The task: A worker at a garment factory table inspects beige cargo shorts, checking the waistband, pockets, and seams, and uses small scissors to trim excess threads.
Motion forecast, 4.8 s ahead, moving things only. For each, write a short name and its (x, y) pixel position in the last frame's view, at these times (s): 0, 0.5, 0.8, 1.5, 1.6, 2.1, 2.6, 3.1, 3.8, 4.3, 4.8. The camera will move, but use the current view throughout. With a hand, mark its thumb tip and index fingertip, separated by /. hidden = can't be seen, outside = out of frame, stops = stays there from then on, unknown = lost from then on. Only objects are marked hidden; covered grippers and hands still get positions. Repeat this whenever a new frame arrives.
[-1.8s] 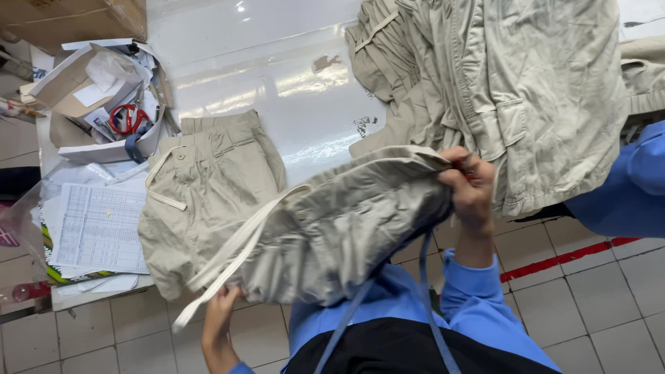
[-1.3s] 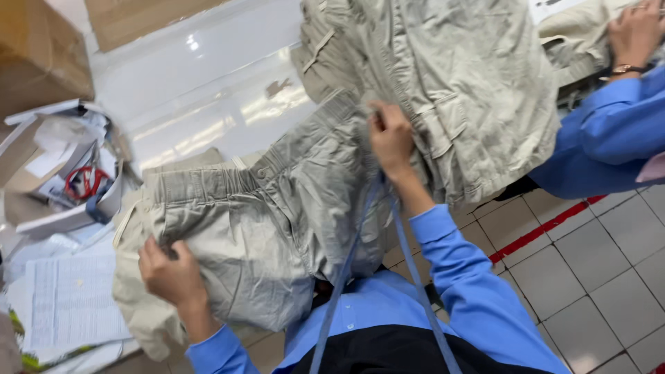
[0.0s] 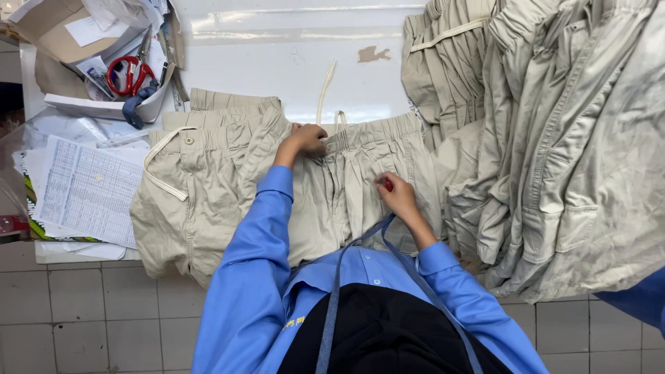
beige cargo shorts: (338, 187) (346, 189) (351, 200) (349, 207) (349, 208) (349, 210) (350, 207) (346, 191) (336, 197) (356, 212) (333, 202)
small red thread snips: (387, 184) (391, 185) (409, 180) (398, 213) (396, 213) (389, 204) (431, 174) (419, 117) (418, 143) (620, 165) (415, 231)
left hand: (331, 158)/(330, 148) (370, 189)/(372, 182) (376, 200)/(378, 193) (370, 217)/(371, 209) (370, 216)/(371, 208) (369, 210)/(371, 202) (365, 213)/(365, 203) (318, 131)/(302, 115) (276, 147)/(267, 140) (159, 158)/(139, 143) (243, 223)/(243, 212)
right hand: (380, 193)/(378, 186) (371, 181)/(375, 175) (398, 171)/(398, 176) (388, 217)/(387, 203) (386, 216)/(385, 202) (376, 204)/(380, 190) (419, 169)/(427, 153) (414, 125)/(419, 123) (406, 155)/(416, 153) (571, 160)/(587, 163) (422, 241)/(414, 228)

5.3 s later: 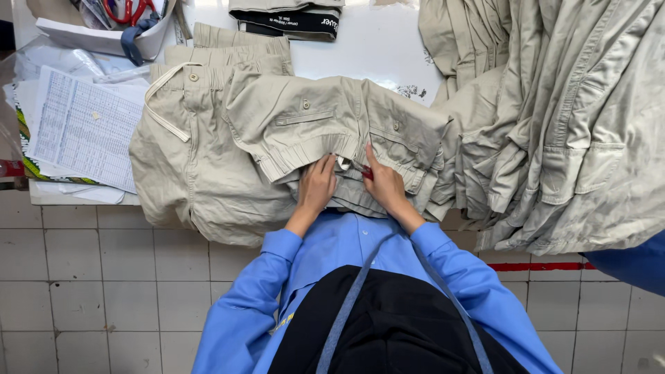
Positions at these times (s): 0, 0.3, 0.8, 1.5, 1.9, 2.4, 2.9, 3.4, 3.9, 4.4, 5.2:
beige cargo shorts: (343, 135) (345, 126) (345, 122) (344, 117) (336, 110) (331, 119) (349, 126) (345, 112) (346, 111) (340, 110) (345, 111)
small red thread snips: (366, 172) (366, 157) (363, 150) (382, 99) (381, 114) (390, 129) (391, 153) (430, 135) (422, 135) (416, 133) (416, 145)
left hand: (333, 177)/(335, 161) (351, 173)/(343, 138) (345, 159)/(339, 142) (358, 148)/(355, 144) (376, 105)/(393, 100) (359, 97)/(375, 81) (349, 95)/(348, 66) (378, 123)/(396, 131) (385, 137)/(395, 130) (385, 133)/(391, 114) (390, 139)/(403, 118)
right hand: (366, 181)/(369, 151) (361, 169)/(367, 137) (359, 161)/(368, 128) (375, 115)/(378, 107) (375, 123)/(376, 113) (367, 130)/(366, 116) (384, 163)/(395, 164) (407, 142)/(410, 140) (394, 141)/(396, 121) (416, 143)/(415, 133) (408, 152)/(412, 141)

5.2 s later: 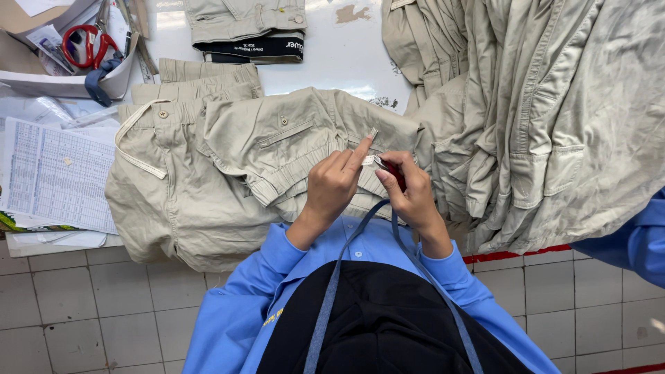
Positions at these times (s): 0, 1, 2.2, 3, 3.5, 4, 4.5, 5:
beige cargo shorts: (314, 140) (315, 140) (313, 149) (305, 156) (305, 157) (320, 148) (325, 146) (326, 141)
small red thread snips: (387, 166) (385, 169) (372, 196) (339, 146) (338, 116) (380, 161) (433, 119) (429, 119)
left hand: (361, 163)/(371, 143) (363, 165)/(372, 145) (272, 209)/(253, 177) (295, 165)/(295, 166) (286, 148)/(298, 153) (268, 138)/(283, 124) (265, 161)/(272, 157) (273, 140)/(281, 133)
right hand: (380, 174)/(383, 163) (380, 178)/(380, 168) (371, 208)/(370, 203) (336, 153)/(321, 133) (324, 130)/(331, 88) (372, 168)/(373, 160) (412, 130)/(411, 124) (408, 132)/(409, 126)

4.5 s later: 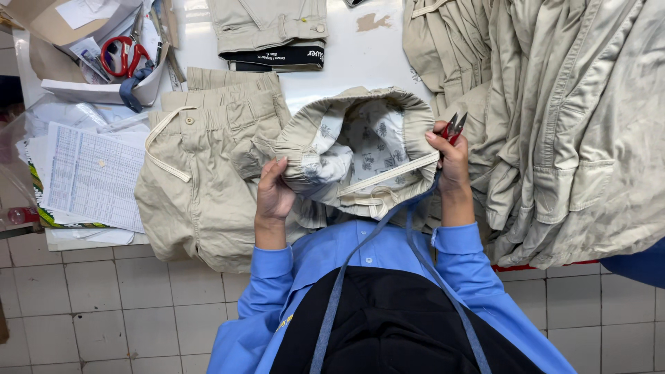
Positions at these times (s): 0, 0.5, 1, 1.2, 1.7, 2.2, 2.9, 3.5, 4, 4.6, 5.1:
beige cargo shorts: (343, 154) (344, 150) (334, 147) (334, 148) (334, 144) (341, 149) (346, 157) (351, 168) (361, 163) (376, 187) (349, 165)
small red thread snips: (452, 130) (448, 129) (437, 127) (388, 170) (361, 172) (390, 158) (439, 164) (457, 196) (467, 174) (507, 182) (646, 137)
left hand: (283, 167)/(290, 164) (292, 149)/(301, 142) (289, 141)/(297, 134) (290, 138)/(300, 130) (277, 137)/(285, 129) (269, 151)/(270, 148) (302, 161)/(297, 153) (407, 234)/(396, 187) (376, 198)/(351, 175) (292, 210)/(285, 203) (142, 200)/(117, 176)
right hand: (430, 140)/(430, 134) (427, 142)/(427, 136) (422, 129)/(422, 119) (368, 166)/(375, 149) (344, 181)/(355, 155) (382, 161)/(389, 142) (422, 167)/(417, 165) (442, 194)/(438, 187) (455, 169)/(451, 168) (474, 186)/(490, 184) (619, 123)/(628, 95)

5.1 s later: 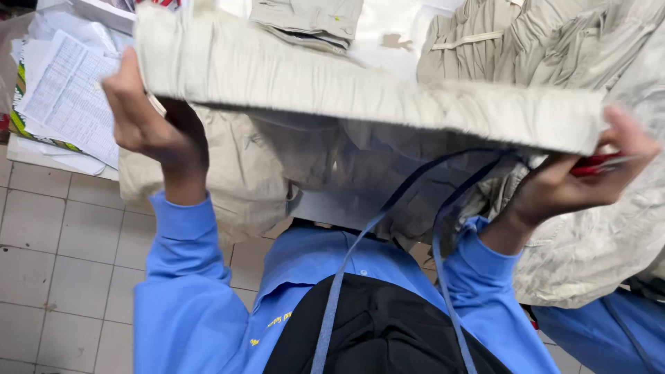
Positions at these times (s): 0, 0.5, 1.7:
beige cargo shorts: (353, 114) (343, 142) (352, 132)
small red thread snips: (601, 164) (391, 193) (308, 123)
left hand: (155, 85)/(139, 57) (253, 177)/(247, 157) (294, 149)/(292, 139)
right hand: (582, 149)/(594, 125) (375, 200)/(377, 195) (314, 130)/(312, 128)

